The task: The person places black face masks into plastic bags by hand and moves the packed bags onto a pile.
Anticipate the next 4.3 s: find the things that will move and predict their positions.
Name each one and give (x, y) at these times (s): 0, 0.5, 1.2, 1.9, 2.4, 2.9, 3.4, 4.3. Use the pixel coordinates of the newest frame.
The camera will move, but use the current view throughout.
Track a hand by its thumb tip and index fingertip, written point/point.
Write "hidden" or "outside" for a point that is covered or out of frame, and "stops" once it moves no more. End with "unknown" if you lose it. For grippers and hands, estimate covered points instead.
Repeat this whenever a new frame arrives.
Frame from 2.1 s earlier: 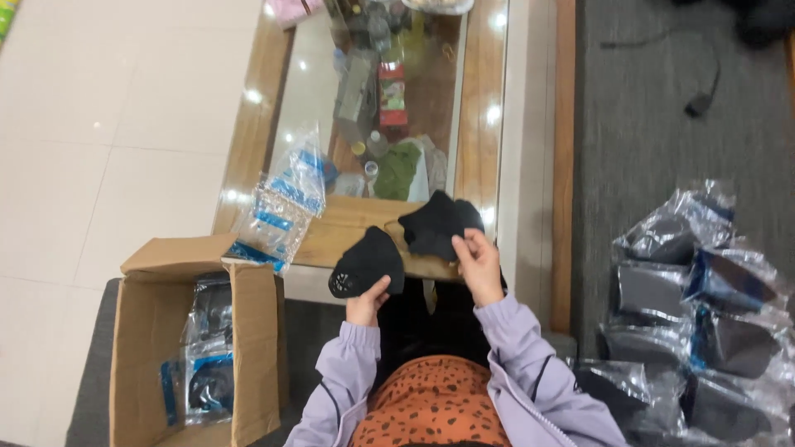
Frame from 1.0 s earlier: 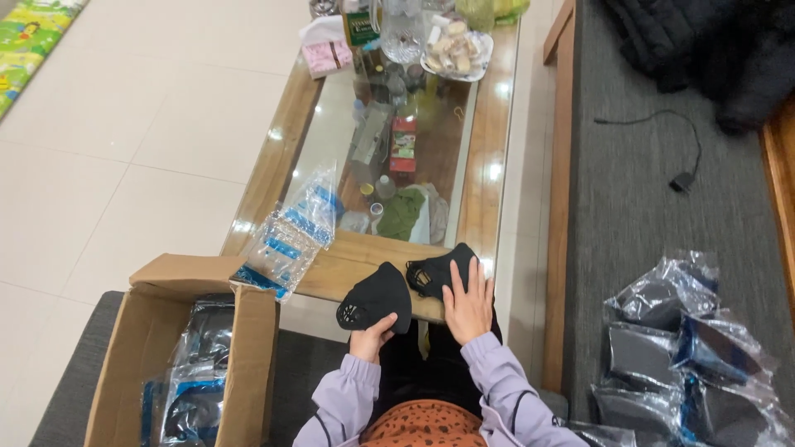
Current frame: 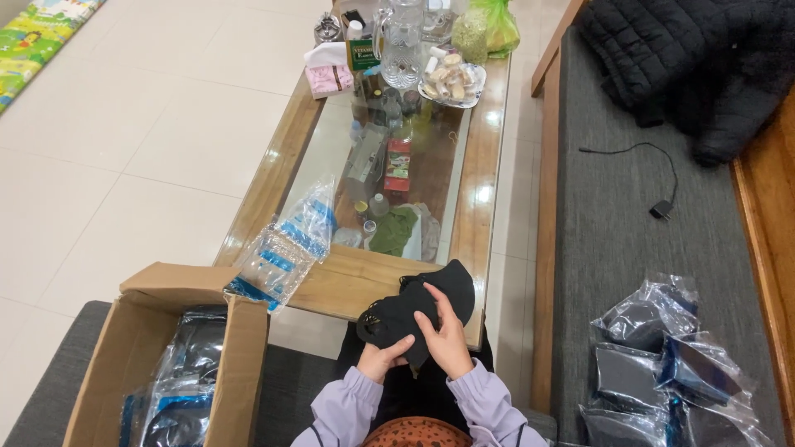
stack of black face masks: (396, 320) (397, 328) (373, 319) (362, 316) (365, 316) (369, 315) (379, 315) (396, 325)
black face mask: hidden hidden (393, 308) (400, 314) (442, 293) (440, 289) (448, 288) (448, 288)
left hand: (412, 338)/(407, 322) (412, 345)/(407, 329) (398, 329)/(392, 321) (390, 337)/(377, 326) (387, 329)/(374, 324) (393, 326)/(375, 317) (397, 332)/(379, 314) (411, 342)/(403, 325)
right hand: (419, 313)/(424, 285) (425, 309)/(422, 299) (408, 329)/(407, 321) (425, 317)/(424, 309) (464, 305)/(466, 304) (449, 304)/(460, 278) (441, 308)/(446, 282) (423, 314)/(428, 286)

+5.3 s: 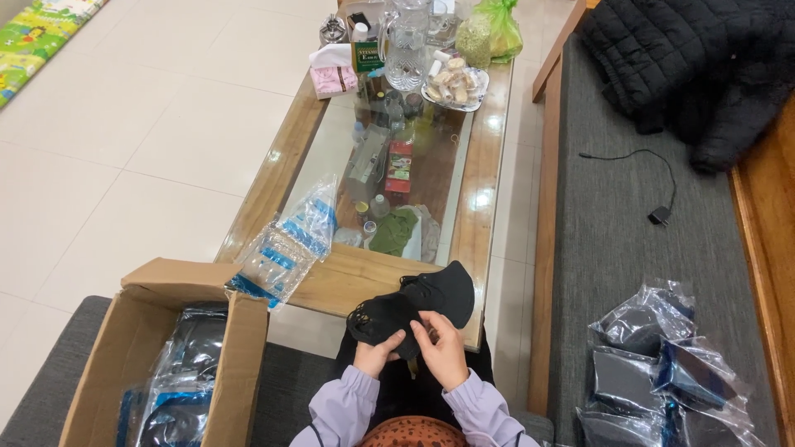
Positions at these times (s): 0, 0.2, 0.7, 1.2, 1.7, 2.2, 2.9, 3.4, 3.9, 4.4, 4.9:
stack of black face masks: (380, 323) (375, 319) (378, 319) (358, 316) (361, 317) (367, 317) (392, 324) (400, 334) (394, 334) (378, 329) (376, 334)
black face mask: (391, 318) (393, 310) (400, 304) (416, 299) (445, 294) (445, 294) (453, 290) stops
black face mask: hidden hidden hidden hidden hidden hidden hidden hidden hidden (395, 317) (421, 299)
left hand: (403, 332)/(396, 323) (400, 329)/(395, 321) (407, 334)/(397, 318) (380, 330)/(366, 328) (381, 329)/(370, 329) (388, 328)/(374, 322) (410, 336)/(395, 322) (420, 350)/(406, 337) (417, 346)/(402, 336) (400, 341)/(391, 327) (394, 339)/(387, 346)
right hand: (414, 324)/(414, 319) (411, 329)/(411, 321) (415, 325)/(415, 324) (434, 313)/(435, 307) (462, 312)/(465, 310) (457, 314)/(464, 300) (423, 323)/(431, 295) (428, 314)/(428, 299) (423, 318)/(427, 316) (410, 341)/(410, 333) (435, 318)/(438, 312)

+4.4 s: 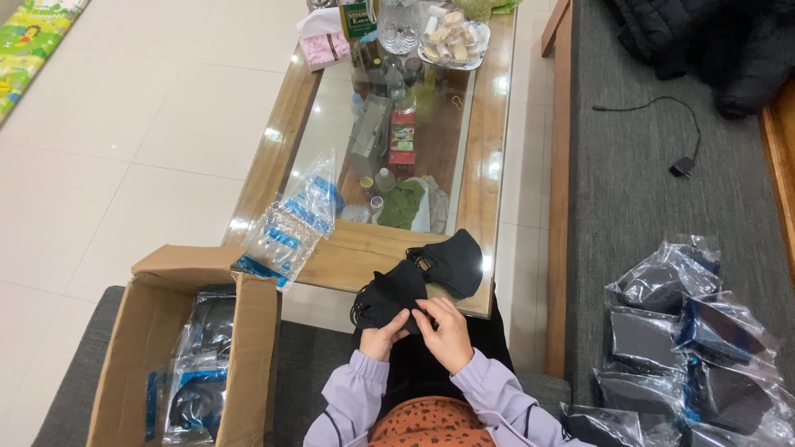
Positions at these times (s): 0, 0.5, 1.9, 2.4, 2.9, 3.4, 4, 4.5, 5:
stack of black face masks: (385, 302) (385, 307) (397, 305) (401, 310) (403, 318) (402, 318) (392, 306) (388, 305) (387, 301)
black face mask: (400, 289) (426, 270) (448, 266) (451, 267) (451, 267) (451, 267) (451, 267) (451, 267) hidden
black face mask: hidden hidden hidden hidden hidden hidden (399, 303) (410, 301) (453, 264)
left hand: (407, 312)/(398, 299) (402, 311)/(397, 318) (413, 320)/(400, 300) (416, 324)/(401, 304) (422, 327)/(410, 310) (420, 325)/(408, 309) (409, 323)/(403, 308) (398, 309)/(400, 313) (399, 317)/(395, 304)
right hand: (416, 311)/(416, 303) (441, 288)/(444, 282) (463, 285)/(474, 266) (431, 317)/(435, 290) (423, 309)/(418, 286) (419, 311)/(422, 309) (416, 323)/(414, 315) (435, 299)/(435, 292) (471, 279)/(477, 272)

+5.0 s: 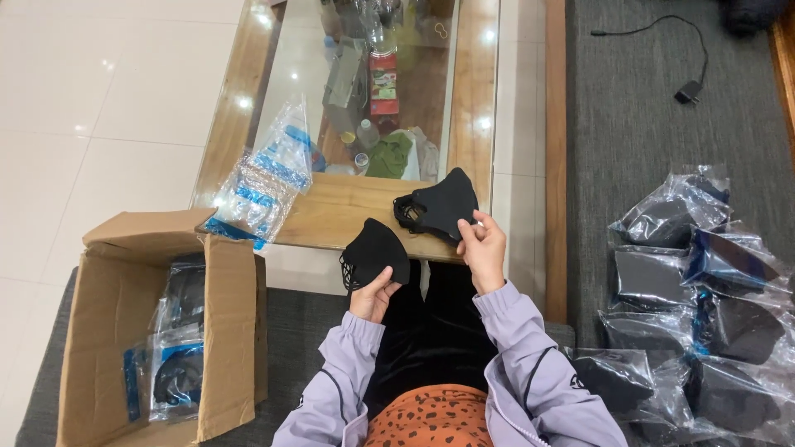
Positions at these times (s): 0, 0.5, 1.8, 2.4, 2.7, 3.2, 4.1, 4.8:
stack of black face masks: (375, 256) (379, 258) (386, 266) (387, 271) (384, 267) (375, 260) stops
black face mask: hidden hidden hidden hidden hidden (384, 251) (433, 210) (437, 210)
left hand: (389, 272)/(384, 259) (395, 271)/(388, 257) (405, 275)/(395, 265) (414, 280)/(403, 269) (411, 278)/(399, 262) (396, 269)/(388, 261) (384, 267)/(379, 263) (388, 266)/(381, 257)
right hand: (462, 223)/(469, 215) (461, 225)/(467, 209) (411, 263)/(414, 232) (410, 251)/(405, 249) (403, 258)/(402, 251) (402, 270)/(401, 262) (452, 224)/(453, 219) (459, 222)/(466, 205)

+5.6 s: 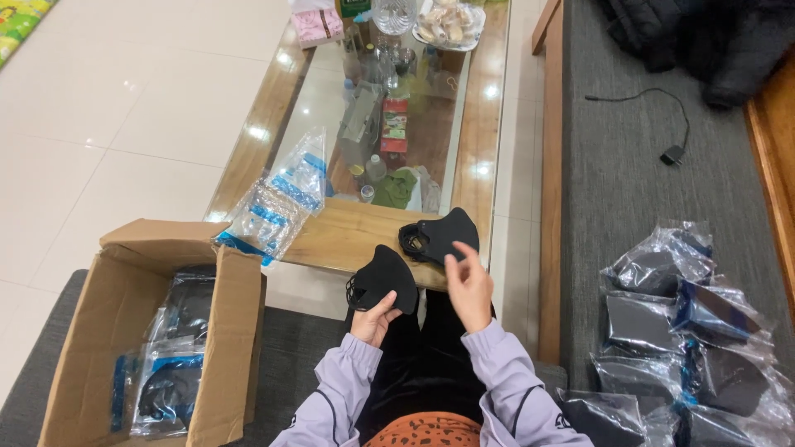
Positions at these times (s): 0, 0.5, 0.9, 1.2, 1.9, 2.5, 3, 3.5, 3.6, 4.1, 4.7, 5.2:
stack of black face masks: (383, 281) (389, 284) (390, 291) (393, 291) (389, 296) (379, 284) (378, 281) (379, 280) (379, 280) (378, 280) (384, 280) (391, 286)
black face mask: hidden hidden hidden hidden hidden (390, 276) (416, 256) (445, 239) stops
left hand: (394, 292)/(388, 280) (402, 296)/(394, 287) (410, 301)/(400, 297) (412, 301)/(401, 299) (412, 303)/(402, 299) (401, 294)/(390, 285) (389, 295)/(387, 295) (389, 292)/(388, 289) (389, 293)/(389, 289) (390, 292)/(389, 288) (395, 294)/(393, 293) (402, 296)/(396, 288)
right hand: (450, 258)/(454, 246) (414, 291)/(416, 263) (414, 277)/(411, 252) (416, 277)/(411, 252) (408, 276)/(415, 278) (409, 295)/(407, 287) (435, 266)/(440, 259) (464, 257)/(475, 245) (462, 256)/(475, 244) (440, 263)/(442, 237) (436, 264)/(444, 237) (415, 289)/(412, 257)

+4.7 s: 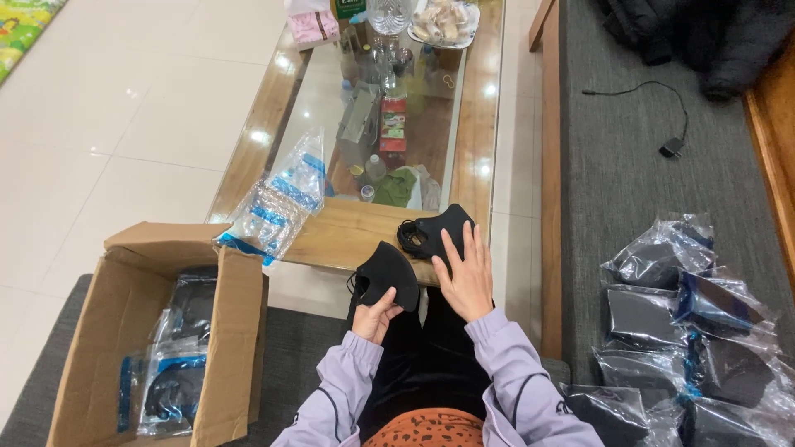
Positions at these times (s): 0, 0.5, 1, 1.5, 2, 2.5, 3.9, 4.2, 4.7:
stack of black face masks: (385, 277) (391, 281) (394, 291) (391, 294) (383, 288) (379, 278) (383, 281) (384, 281) (391, 281)
black face mask: hidden hidden hidden hidden (389, 283) (388, 271) (442, 235) stops
left hand: (396, 290)/(394, 289) (402, 292)/(396, 284) (414, 300)/(406, 296) (414, 301)/(406, 298) (403, 293)/(397, 288) (393, 288)/(390, 283) (393, 291)/(386, 281) (394, 290)/(389, 281) (402, 292)/(397, 286)
right hand: (435, 258)/(443, 232) (415, 283)/(411, 252) (414, 275)/(406, 257) (411, 273)/(416, 273) (406, 286)/(404, 281) (400, 296)/(395, 288) (454, 256)/(462, 238) (453, 256)/(462, 236) (408, 287)/(407, 259)

